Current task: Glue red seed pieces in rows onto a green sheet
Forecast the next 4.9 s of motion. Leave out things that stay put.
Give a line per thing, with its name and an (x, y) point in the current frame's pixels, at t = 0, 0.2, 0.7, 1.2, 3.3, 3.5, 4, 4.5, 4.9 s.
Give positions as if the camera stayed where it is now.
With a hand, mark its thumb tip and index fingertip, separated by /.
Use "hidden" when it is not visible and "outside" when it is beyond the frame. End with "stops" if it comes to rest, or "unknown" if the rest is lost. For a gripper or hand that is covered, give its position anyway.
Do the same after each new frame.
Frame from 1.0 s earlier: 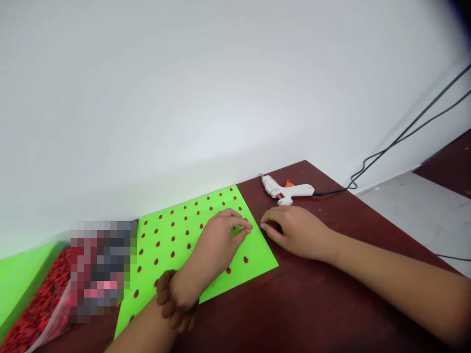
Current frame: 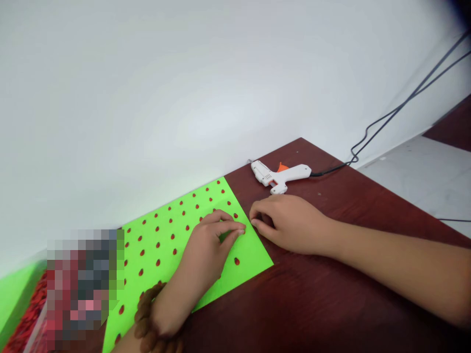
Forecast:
red seed piece: hidden hidden hidden hidden hidden (245, 255) (254, 252) (249, 257) (257, 253)
left hand: (240, 229)/(249, 232) (236, 228)/(244, 227) (236, 239)/(242, 238) (239, 240)/(240, 244) (176, 281)/(178, 276) (238, 262)/(242, 264) (251, 252)/(254, 255) (246, 254)/(247, 257) (254, 250)/(256, 254)

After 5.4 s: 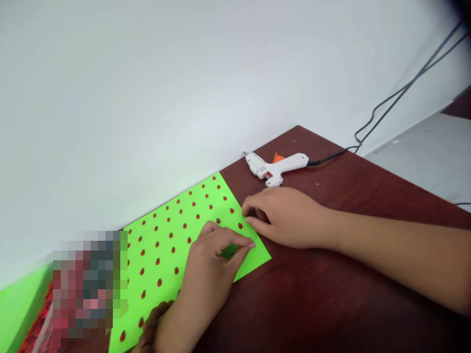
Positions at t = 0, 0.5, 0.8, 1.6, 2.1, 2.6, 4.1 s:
left hand: (248, 244)/(253, 248) (243, 248)/(252, 248) (245, 249)/(251, 249) (247, 250)/(253, 252) (230, 261)/(244, 248) (192, 251)/(183, 258) (223, 316)/(227, 276)
right hand: (251, 218)/(248, 219) (250, 219)/(248, 220) (250, 219)/(247, 220) (250, 225)/(242, 221) (251, 225)/(243, 221) (251, 225)/(243, 223) (267, 266)/(246, 250)

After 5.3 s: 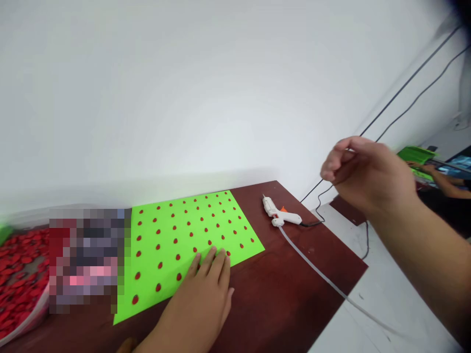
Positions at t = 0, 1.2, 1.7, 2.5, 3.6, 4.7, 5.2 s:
green sheet with rows of red seeds: (188, 243) (188, 243) (188, 243) (188, 243) (195, 241) (201, 236) (205, 238)
left hand: (231, 285)/(232, 260) (213, 288)/(218, 263) (197, 309)/(184, 266) (186, 318)/(176, 272) (186, 310)/(190, 273) (204, 222)/(189, 206) (203, 223)/(188, 207)
right hand: (334, 154)/(309, 163) (250, 270)/(248, 240) (255, 267)/(249, 240) (242, 285)/(240, 241) (226, 266)/(222, 235) (206, 215)/(211, 196) (206, 214)/(208, 199)

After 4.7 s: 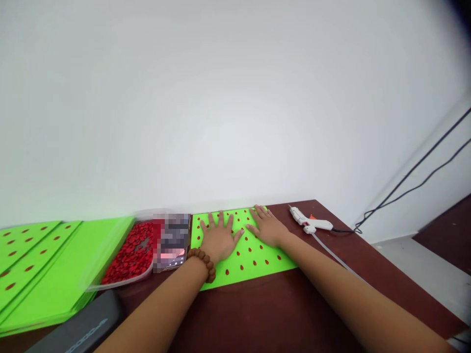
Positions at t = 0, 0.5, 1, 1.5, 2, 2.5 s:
left hand: (245, 230)/(232, 216) (243, 230)/(232, 217) (250, 227)/(236, 215) (246, 230)/(233, 216) (230, 230)/(222, 219) (243, 256)/(234, 235)
right hand: (246, 225)/(250, 209) (246, 224)/(247, 212) (253, 224)/(258, 209) (249, 227)/(253, 211) (236, 231)/(237, 215) (256, 234)/(256, 215)

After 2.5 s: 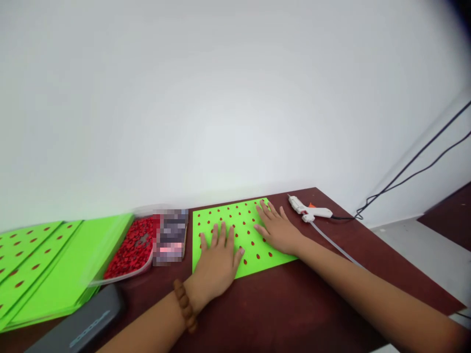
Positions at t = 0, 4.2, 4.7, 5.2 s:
green sheet with rows of red seeds: (240, 237) (45, 264) stops
plain green sheet: (81, 263) (76, 263) (3, 245) (58, 199)
left hand: (239, 247)/(231, 227) (38, 292)/(42, 292) outside outside/(18, 147)
right hand: (251, 225)/(252, 205) (270, 282)/(259, 269) (263, 279)/(258, 267) (262, 279)/(255, 269)

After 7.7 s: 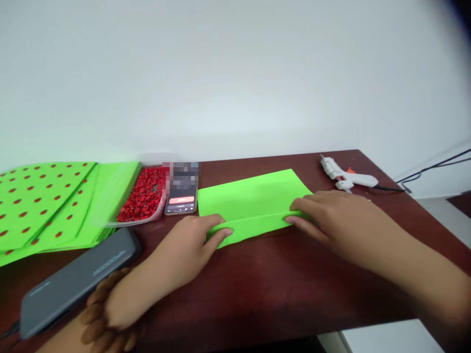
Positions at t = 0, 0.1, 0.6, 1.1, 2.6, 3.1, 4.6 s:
plain green sheet: (254, 204) (255, 204) (255, 205) (256, 201) (255, 211) (256, 217) (254, 241)
left hand: (229, 229)/(222, 239) (230, 225)/(222, 235) (227, 236)/(241, 225) (236, 234)/(249, 218) (241, 203)/(246, 190) (249, 235)/(245, 201) (224, 211)/(228, 182)
right hand: (288, 219)/(299, 223) (289, 213)/(308, 221) (280, 207)/(274, 205) (272, 227)/(260, 213) (264, 202)/(255, 189) (268, 235)/(259, 198) (290, 208)/(279, 181)

